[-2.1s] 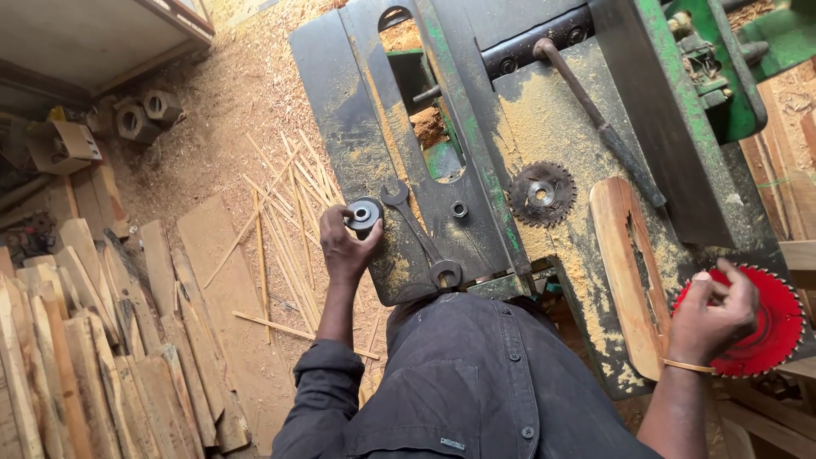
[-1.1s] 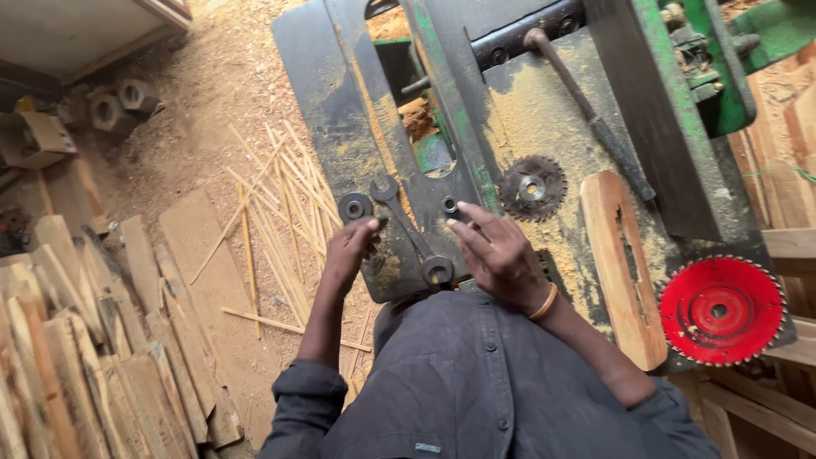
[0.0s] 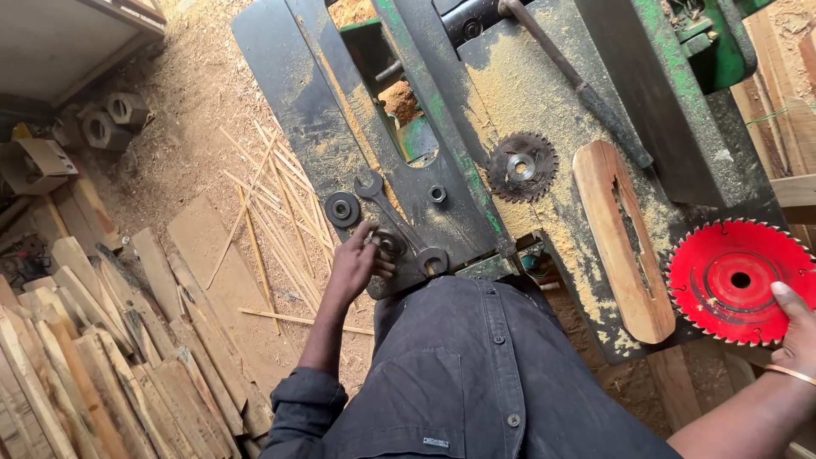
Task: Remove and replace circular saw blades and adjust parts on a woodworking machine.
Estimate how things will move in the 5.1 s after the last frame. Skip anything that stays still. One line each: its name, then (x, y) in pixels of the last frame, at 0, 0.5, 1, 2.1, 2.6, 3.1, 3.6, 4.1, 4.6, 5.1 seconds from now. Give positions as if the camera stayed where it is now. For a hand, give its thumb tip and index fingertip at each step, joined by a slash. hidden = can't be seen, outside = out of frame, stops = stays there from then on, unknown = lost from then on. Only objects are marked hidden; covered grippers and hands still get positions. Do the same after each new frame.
red circular saw blade: (741, 280) (711, 276) (676, 270) (630, 258) (584, 195) (375, 163) (354, 99) (374, 74) (389, 78) (402, 69)
round metal flange washer: (385, 244) (379, 255) (367, 111) hidden (398, 66) (398, 66) (398, 66) (398, 66) (398, 66) hidden
left hand: (374, 238)/(384, 228) (378, 238)/(379, 241) (360, 96)/(359, 92) (388, 68)/(380, 63) (382, 58)/(381, 47) (313, 139)/(370, 159) (334, 93)/(326, 75) (361, 67)/(361, 60) (374, 63)/(372, 55) (387, 44)/(387, 51)

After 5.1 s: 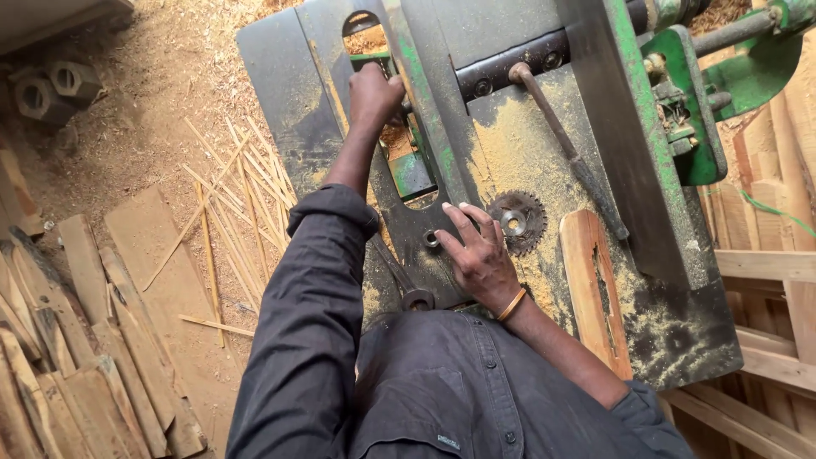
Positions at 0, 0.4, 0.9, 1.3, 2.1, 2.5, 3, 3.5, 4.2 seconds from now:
red circular saw blade: (403, 107) (383, 106) stops
round metal flange washer: (338, 244) (338, 244) (326, 242) (337, 247) (363, 135) (382, 115) (381, 108) (382, 111) (375, 108)
small metal nut: (432, 238) (432, 238) (432, 238) (432, 238) (432, 238) (432, 238) (432, 238) (414, 232) (357, 147)
left hand: (392, 81)/(390, 87) (340, 222)/(308, 193) (347, 261)/(323, 227) (359, 271)/(346, 227) (381, 159)/(357, 122) (386, 139)/(368, 122) (386, 136)/(373, 110) (390, 134)/(381, 113) (359, 158)/(353, 138)
right hand: (456, 248)/(442, 235) (456, 243)/(443, 230) (430, 245)/(423, 232) (342, 267)/(366, 226) (394, 251)/(418, 225) (398, 256)/(412, 229) (397, 254)/(409, 229) (408, 241)/(406, 219) (358, 177)/(376, 155)

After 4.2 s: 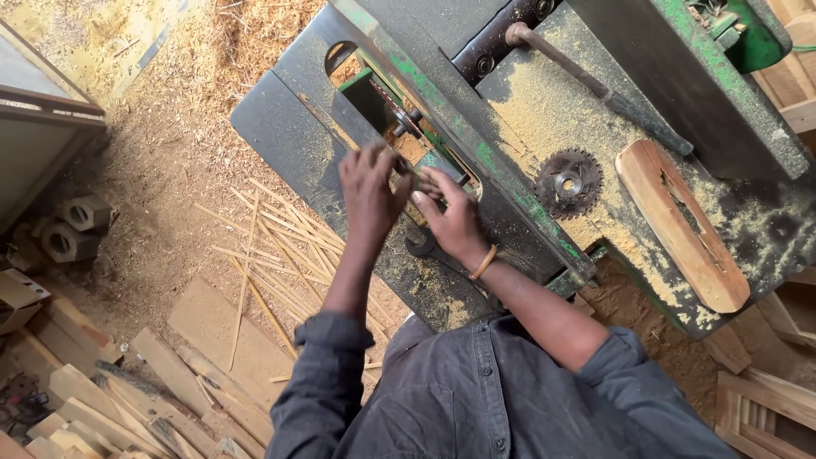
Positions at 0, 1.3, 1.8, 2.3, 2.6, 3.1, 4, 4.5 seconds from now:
small metal nut: (403, 167) (389, 134) (391, 136) (393, 135) (394, 134) (395, 135) (397, 135) hidden
left hand: (409, 176)/(395, 160) (391, 140)/(383, 137) (386, 144)/(381, 141) (389, 143)/(383, 142) (392, 143)/(388, 139) (390, 139)/(386, 134) (378, 139)/(366, 127) (405, 136)/(349, 71)
right hand: (417, 196)/(423, 167) (375, 175)/(380, 146) (375, 179)/(381, 148) (375, 180)/(386, 143) (376, 181)/(383, 149) (375, 174)/(385, 138) (445, 260)/(436, 236) (485, 296)/(473, 259)

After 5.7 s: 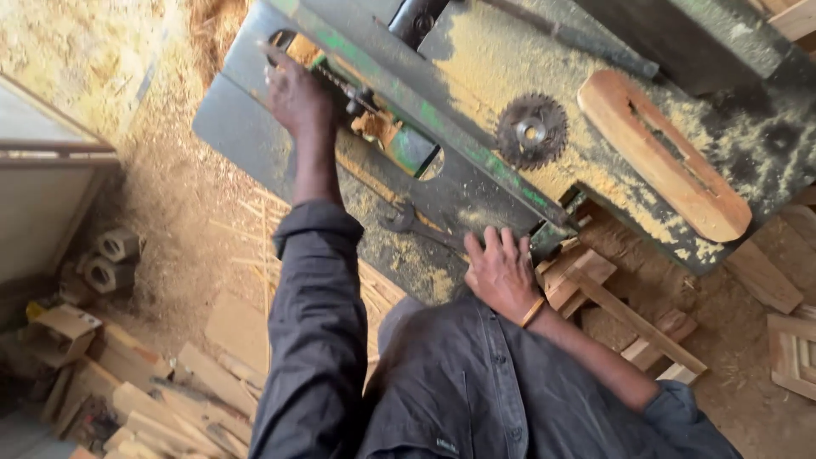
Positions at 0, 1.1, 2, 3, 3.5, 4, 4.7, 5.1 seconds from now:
open-ended wrench: (440, 238) (365, 172) (307, 140) (269, 144) (244, 147) (265, 176) (234, 145) (229, 124)
left hand: (305, 91)/(263, 48) (306, 139)/(304, 131) (331, 164)/(318, 158) (335, 167)/(320, 162) (330, 162)/(312, 156) (325, 163)/(307, 159) (319, 171)/(302, 168) (322, 170)/(299, 161)
right hand: (477, 266)/(475, 239) (427, 183)/(418, 162) (297, 64)/(286, 51) unknown

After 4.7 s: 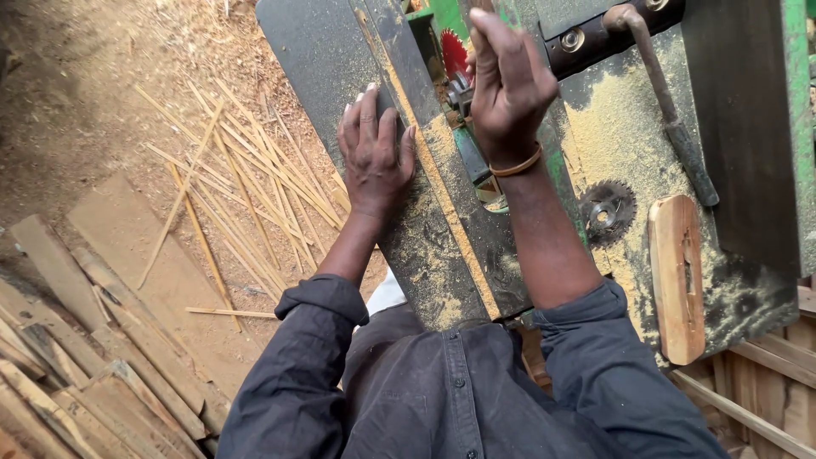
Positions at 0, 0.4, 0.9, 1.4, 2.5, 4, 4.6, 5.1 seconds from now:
small dark saw blade: (604, 213) (604, 213) (604, 213) (604, 213) (604, 213) (604, 213) (611, 188) (636, 189)
open-ended wrench: (467, 96) (467, 74) (473, 101) (388, 266) (359, 283) (254, 291) (268, 325) outside
slotted wooden insert plate: (677, 279) (677, 279) (677, 279) (677, 279) (677, 279) (459, 83) (467, 71) (467, 71)
L-shaped socket wrench: (669, 112) (669, 112) (669, 112) (662, 102) (385, 276) (294, 283) (295, 310) (341, 439)
left hand: (410, 130)/(392, 117) (412, 130)/(393, 107) (444, 149)/(414, 106) (406, 274)/(420, 269) (317, 274)/(347, 256) (219, 287)/(245, 268) (241, 310)/(250, 305) outside/(302, 457)
right hand: (477, 43)/(478, 21) (491, 25)/(491, 4) (502, 35)/(500, 19) (656, 117)/(678, 98) (670, 321)/(725, 299) (480, 182)/(519, 169) (605, 200)/(657, 178) (652, 186)/(669, 179)

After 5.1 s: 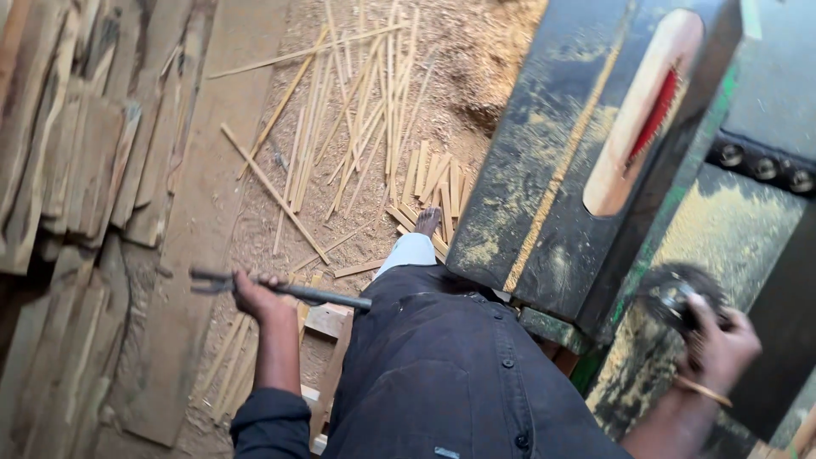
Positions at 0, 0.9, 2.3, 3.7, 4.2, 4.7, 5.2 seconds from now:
small dark saw blade: (680, 300) (356, 76) outside outside outside hidden hidden
open-ended wrench: (249, 288) (209, 281) hidden hidden outside hidden hidden
L-shaped socket wrench: (281, 288) (220, 297) outside outside outside outside hidden
left hand: (239, 266)/(248, 266) (220, 271)/(223, 282) outside outside outside outside outside
right hand: (698, 302)/(711, 309) (363, 48)/(360, 52) outside outside outside outside outside

